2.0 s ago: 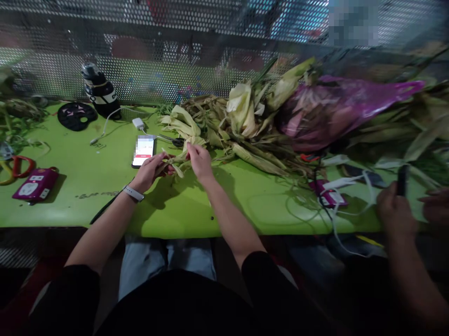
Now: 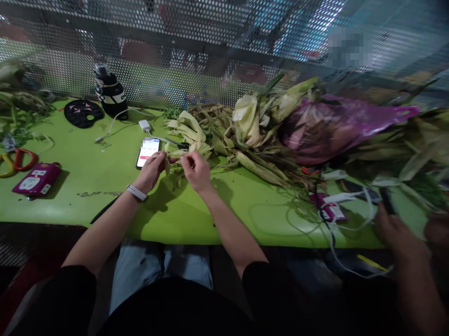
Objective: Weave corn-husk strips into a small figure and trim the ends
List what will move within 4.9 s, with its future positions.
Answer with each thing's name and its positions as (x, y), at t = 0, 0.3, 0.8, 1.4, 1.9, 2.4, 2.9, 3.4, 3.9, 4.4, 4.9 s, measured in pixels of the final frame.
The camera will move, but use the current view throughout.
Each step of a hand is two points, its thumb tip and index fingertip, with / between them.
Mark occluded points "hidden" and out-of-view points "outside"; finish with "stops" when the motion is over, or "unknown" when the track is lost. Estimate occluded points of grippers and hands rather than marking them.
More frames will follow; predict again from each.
woven corn-husk figure: (174, 163) (170, 160) (170, 162) (179, 166) (177, 176) (181, 172) (182, 173) (182, 166) (180, 164) stops
left hand: (165, 152)/(167, 156) (172, 157)/(171, 155) (173, 158)/(172, 156) (179, 166)/(180, 165) (181, 175)/(178, 177) (182, 171)/(182, 173) (182, 169)/(179, 174) (176, 164)/(179, 165) (175, 163)/(176, 161) (174, 162)/(171, 152) (176, 162)/(172, 154)
right hand: (179, 158)/(181, 162) (167, 168)/(169, 173) (169, 168)/(173, 171) (182, 155)/(179, 156) (172, 165)/(168, 164) (180, 156)/(178, 155) (179, 157)/(182, 161) (196, 146)/(193, 150) (186, 152)/(184, 158) unknown

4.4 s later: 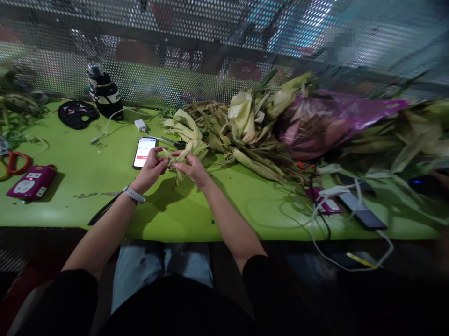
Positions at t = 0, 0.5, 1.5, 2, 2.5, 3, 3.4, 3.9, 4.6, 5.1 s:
left hand: (171, 161)/(167, 152) (172, 161)/(169, 154) (171, 165)/(169, 159) (172, 159)/(177, 158) (174, 163)/(177, 163) (172, 165)/(174, 167) (179, 166)/(180, 166) (176, 162)/(179, 162) (171, 160)/(171, 159) (169, 158)/(166, 161)

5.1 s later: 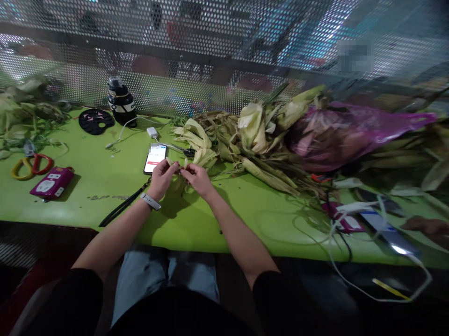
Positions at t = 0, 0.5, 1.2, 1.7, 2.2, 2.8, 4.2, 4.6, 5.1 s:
left hand: (180, 165)/(177, 168) (179, 163)/(177, 166) (181, 172)/(182, 171) (184, 173)/(187, 173) (188, 179)/(187, 182) (183, 166)/(178, 175) (182, 166)/(179, 171) (179, 162)/(181, 169) (176, 161)/(178, 167)
right hand: (180, 170)/(181, 173) (181, 172)/(182, 174) (182, 168)/(185, 170) (183, 167)/(185, 167) (182, 165)/(185, 168) (191, 159)/(194, 172) (180, 169)/(186, 176) (183, 168)/(185, 174) (180, 168)/(183, 177)

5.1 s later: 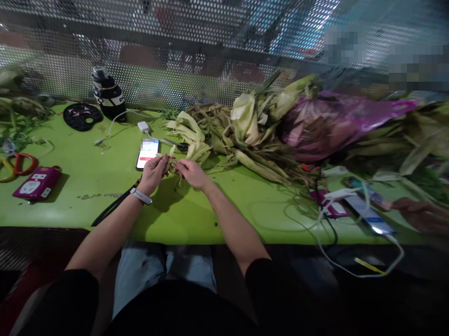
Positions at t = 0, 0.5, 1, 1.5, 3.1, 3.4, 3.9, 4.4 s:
left hand: (168, 156)/(171, 162) (178, 163)/(174, 166) (172, 159)/(171, 162) (167, 158)/(167, 157) (170, 164)/(175, 163) (178, 164)/(177, 170) (179, 169)/(179, 170) (183, 178)/(181, 180)
right hand: (172, 163)/(176, 172) (174, 166)/(178, 170) (177, 165)/(178, 168) (168, 171)/(163, 168) (179, 157)/(182, 167) (179, 155)/(184, 167) (180, 156)/(184, 168) (173, 163)/(175, 165)

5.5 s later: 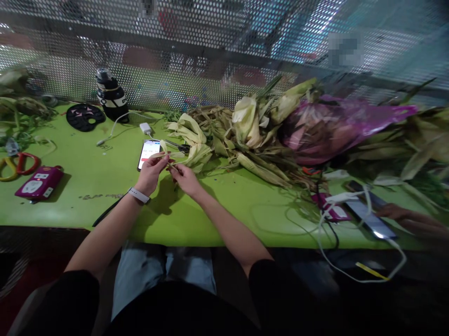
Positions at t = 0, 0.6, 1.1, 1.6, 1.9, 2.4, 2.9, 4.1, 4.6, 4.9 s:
woven corn-husk figure: (169, 161) (173, 163) (175, 163) (176, 163) (177, 163) (178, 164) (170, 160) (175, 167) (175, 161) (171, 162)
left hand: (169, 158)/(167, 155) (172, 164)/(171, 164) (173, 166)/(175, 162) (176, 166)/(176, 160) (177, 166)/(175, 159) (176, 166)/(175, 159) (169, 159)/(166, 156) (172, 169)/(175, 162) (173, 165)/(171, 156) (169, 161)/(166, 153)
right hand: (167, 168)/(168, 171) (174, 165)/(174, 165) (177, 162)/(180, 163) (178, 160)/(181, 162) (179, 159)/(181, 162) (178, 159)/(180, 162) (173, 166)/(171, 163) (175, 164)/(179, 166) (175, 162)/(179, 159) (174, 167)/(176, 167)

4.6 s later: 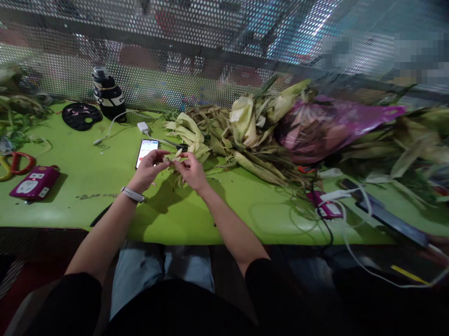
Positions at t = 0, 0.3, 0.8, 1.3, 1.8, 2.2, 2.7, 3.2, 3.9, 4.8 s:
right hand: (174, 162)/(178, 159) (172, 167)/(175, 166) (171, 167)/(170, 165) (174, 164)/(172, 161) (176, 163)/(173, 161) (175, 163)/(171, 162) (175, 166)/(178, 159) (176, 166)/(174, 157) stops

